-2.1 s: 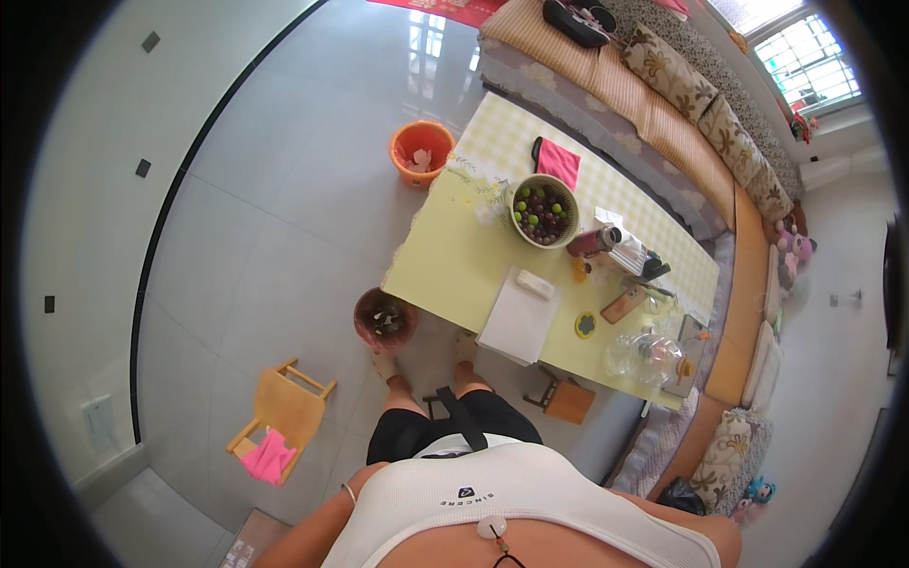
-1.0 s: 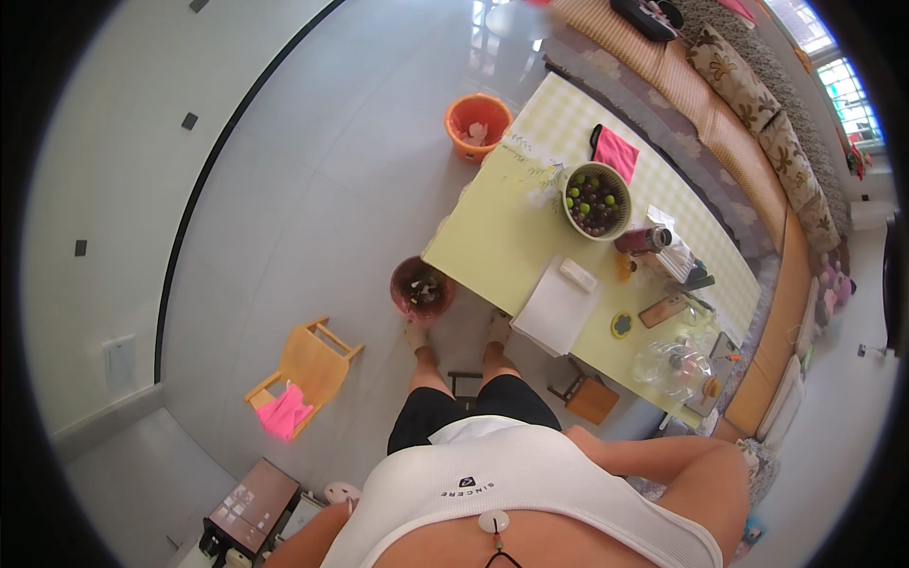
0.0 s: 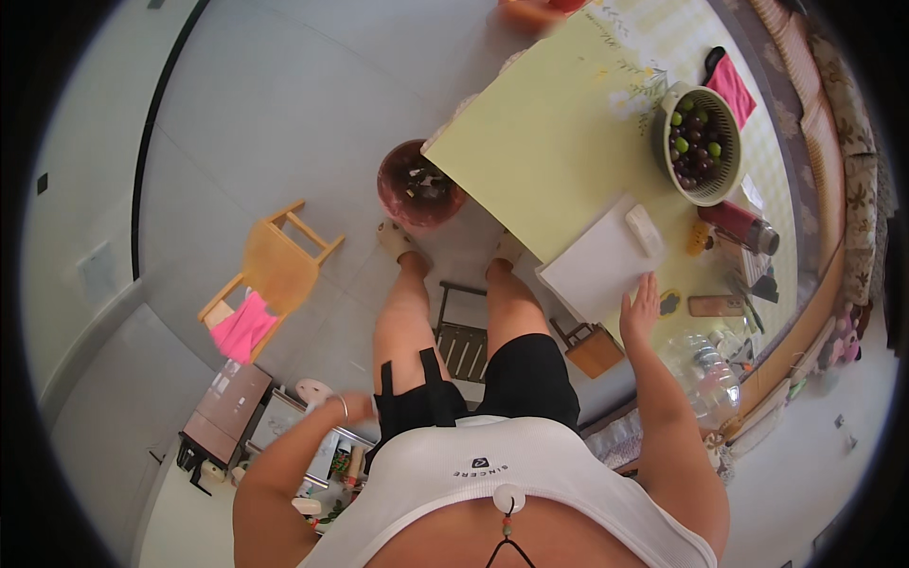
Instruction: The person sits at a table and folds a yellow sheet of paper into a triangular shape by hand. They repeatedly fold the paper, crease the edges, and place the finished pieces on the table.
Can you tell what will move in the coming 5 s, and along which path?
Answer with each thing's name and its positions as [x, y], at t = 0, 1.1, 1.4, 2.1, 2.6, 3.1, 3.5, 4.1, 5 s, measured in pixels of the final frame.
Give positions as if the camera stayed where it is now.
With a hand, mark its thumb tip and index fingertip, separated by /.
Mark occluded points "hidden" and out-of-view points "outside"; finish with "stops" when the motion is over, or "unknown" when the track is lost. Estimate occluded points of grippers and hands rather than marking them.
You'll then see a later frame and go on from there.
small wooden chair: [277, 270] [277, 270] [277, 270] [271, 266] [290, 269] [312, 265] [320, 274] [354, 388] [354, 388]
pink cloth: [243, 327] [243, 327] [243, 327] [243, 327] [261, 311] [268, 285] [268, 279] [265, 330] [441, 311]
left hand: [375, 408]/[366, 408] [363, 203]/[364, 194] [361, 228]/[366, 220] [228, 318]/[218, 332] [261, 324]/[257, 320] [267, 295]/[263, 291] [265, 291]/[262, 286] [267, 344]/[258, 336] [412, 325]/[422, 303]
right hand: [627, 295]/[647, 272] [635, 301]/[661, 284] [645, 287]/[660, 270] [644, 262]/[658, 249] [638, 267]/[652, 253] [636, 266]/[650, 254] [637, 271]/[651, 258] [625, 299]/[633, 294] [452, 331]/[439, 322]

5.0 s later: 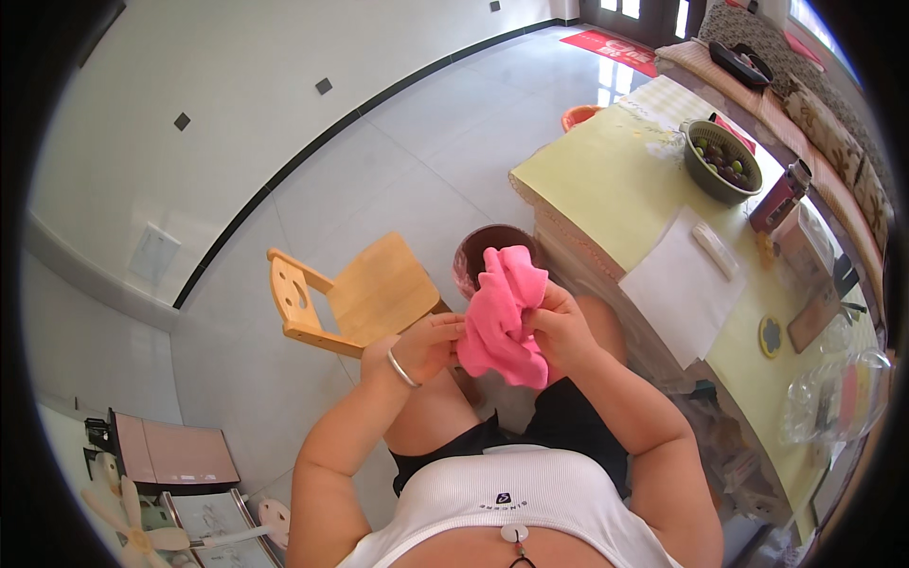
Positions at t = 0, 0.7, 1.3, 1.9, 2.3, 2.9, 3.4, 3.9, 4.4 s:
small wooden chair: [366, 295] [366, 295] [366, 295] [366, 295] [366, 295] [366, 295] [349, 339] [352, 327] [345, 303]
pink cloth: [504, 315] [444, 292] [389, 276] [359, 252] [384, 278] stops
brown trash bin with pink liner: [490, 244] [490, 244] [490, 244] [490, 244] [490, 244] [490, 244] [490, 244] [498, 266] [482, 245]
left hand: [462, 329]/[480, 315] [356, 267]/[352, 265] [328, 254]/[350, 251] [298, 251]/[306, 232] [361, 316]/[349, 294] [357, 316]/[350, 302] [290, 312]/[264, 289] [294, 313]/[269, 291] [289, 325]/[265, 303]
right hand: [520, 309]/[506, 287] [544, 267]/[537, 260] [449, 263]/[445, 224] [420, 234]/[410, 223] [451, 305]/[448, 299] [558, 311]/[561, 308] [553, 308]/[557, 307] [509, 291]/[513, 291] [488, 267]/[483, 273]

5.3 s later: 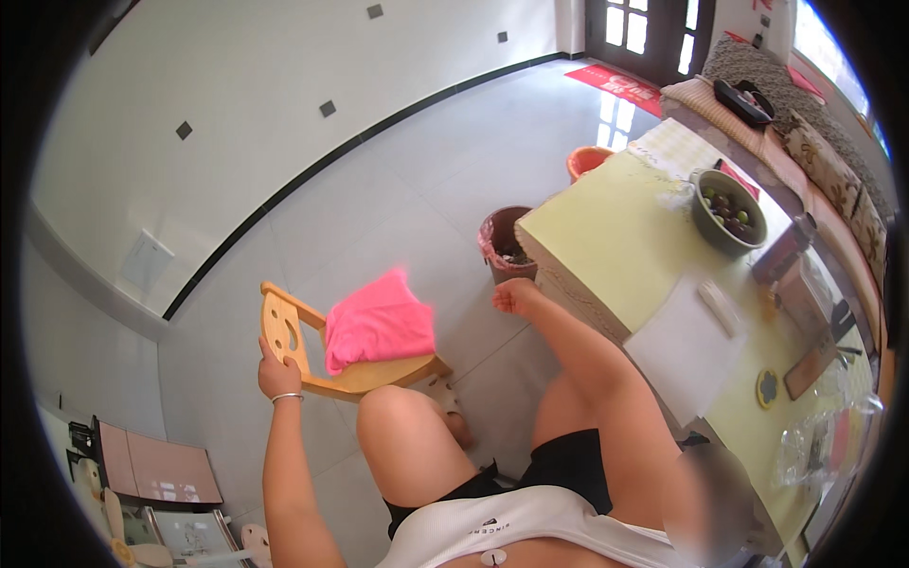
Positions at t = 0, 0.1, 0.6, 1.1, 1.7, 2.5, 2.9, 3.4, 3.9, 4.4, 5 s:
small wooden chair: [348, 378] [347, 384] [340, 410] [340, 410] [340, 410] [354, 404] [352, 387] [350, 380] [337, 365] stops
left hand: [283, 361]/[258, 338] [285, 361]/[259, 337] [389, 352]/[388, 359] [378, 352]/[385, 355] [276, 343]/[256, 336] [325, 367]/[325, 362] [303, 351]/[293, 341] [400, 351]/[406, 357] [365, 360]/[384, 362] [342, 388]/[364, 375] [379, 377]/[387, 373]
right hand: [497, 287]/[494, 292] [503, 302]/[501, 308] [579, 372]/[582, 373] [568, 356]/[566, 356] [584, 368]/[583, 368] [572, 365]/[572, 365] [580, 365]/[579, 365] [584, 359]/[583, 359] [586, 352]/[587, 355] [590, 344]/[591, 345] [593, 352]/[595, 353]

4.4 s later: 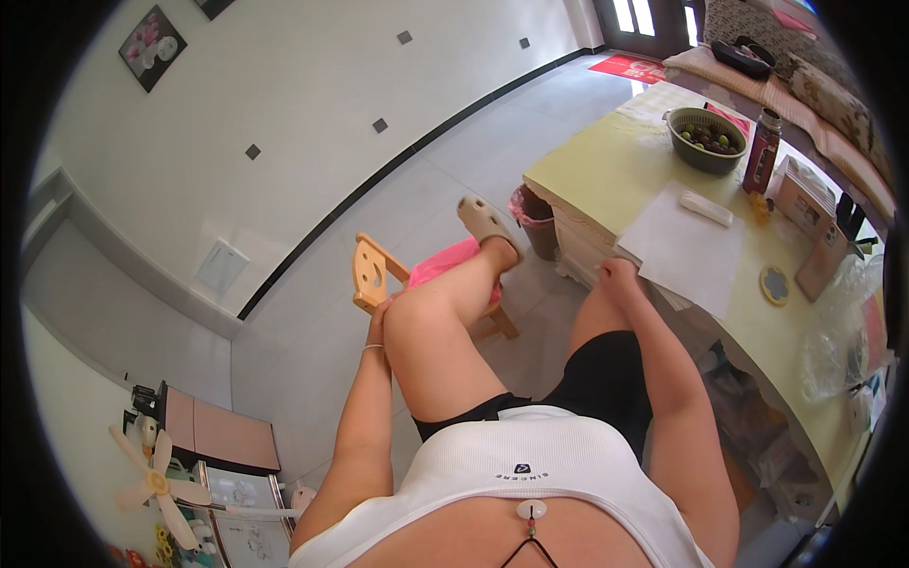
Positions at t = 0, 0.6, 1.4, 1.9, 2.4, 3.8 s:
small wooden chair: [386, 280] [386, 280] [386, 280] [386, 280] [395, 301] [387, 289]
left hand: [390, 298]/[409, 292] [424, 305]/[432, 306] [546, 367]/[540, 355] [419, 277]/[400, 251] [368, 295]/[361, 288] [364, 285]/[358, 283]
right hand: [600, 268]/[602, 270] [604, 274]/[606, 276] [593, 283]/[593, 282] [585, 279]/[584, 279] [516, 304]/[518, 308] [505, 264]/[503, 268]

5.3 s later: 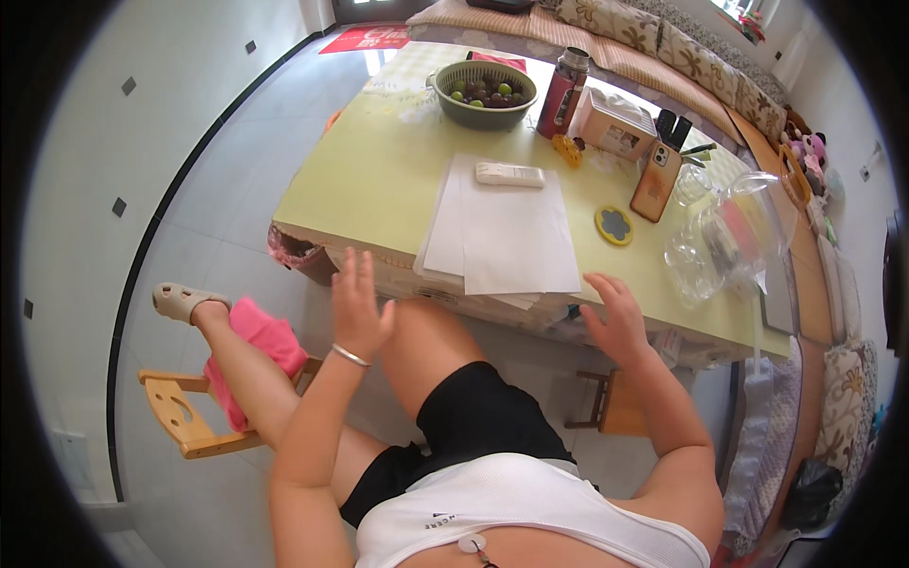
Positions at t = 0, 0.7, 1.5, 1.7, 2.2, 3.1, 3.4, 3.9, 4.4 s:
white oblong case: [508, 176] [508, 176] [500, 170] [495, 168] [501, 172] [501, 172] [501, 172] [488, 174] [492, 170]
left hand: [385, 302]/[364, 253] [442, 285]/[455, 267] [489, 293]/[498, 280] [466, 284]/[468, 274] [457, 294]/[472, 262] [461, 295]/[478, 272] [467, 307]/[481, 279] [460, 289]/[475, 269] [459, 280]/[470, 260]
right hand: [584, 311]/[587, 280] [560, 274]/[554, 257] [510, 183]/[497, 164] [505, 184]/[495, 162] [554, 234]/[557, 206] [553, 237]/[553, 215] [540, 222]/[537, 194] [496, 191]/[486, 168] [503, 185]/[491, 165]

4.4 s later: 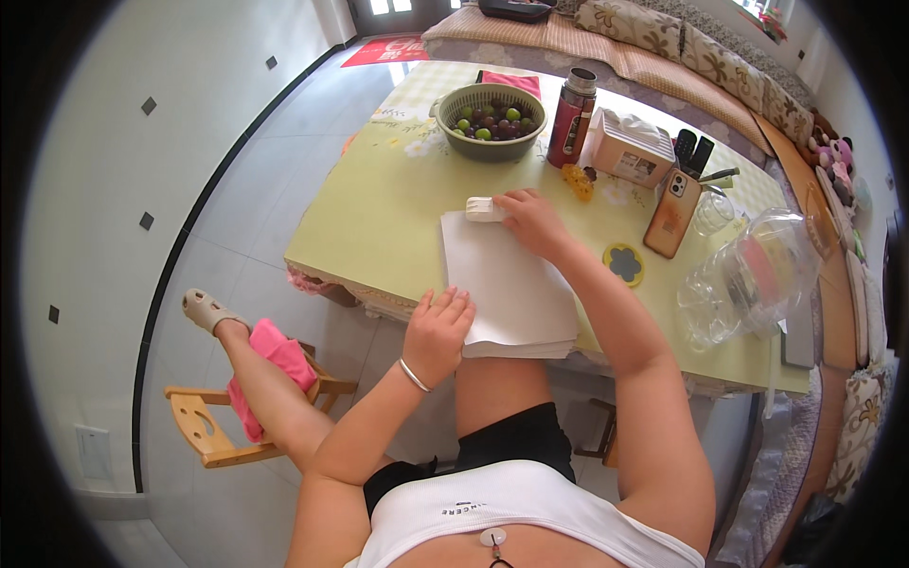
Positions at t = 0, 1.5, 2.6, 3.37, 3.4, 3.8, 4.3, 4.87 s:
stack of white paper: [508, 285] [508, 310] stops
shiny yellow paper sheet: hidden [501, 264] [503, 258] [501, 266] [500, 266] [504, 275] [507, 277] [511, 283]
left hand: [458, 324]/[469, 304] [452, 271]/[442, 260] [506, 340]/[498, 273] [454, 265]/[447, 245] [453, 265]/[446, 248] [452, 266]/[451, 268] [454, 284]/[447, 287] [462, 290]/[470, 266]
right hand: [510, 220]/[498, 199] [555, 274]/[563, 278] [505, 319]/[508, 269] [552, 265]/[554, 241] [553, 265]/[555, 241] [558, 258]/[554, 254] [561, 271]/[564, 276] [563, 279]/[568, 275]

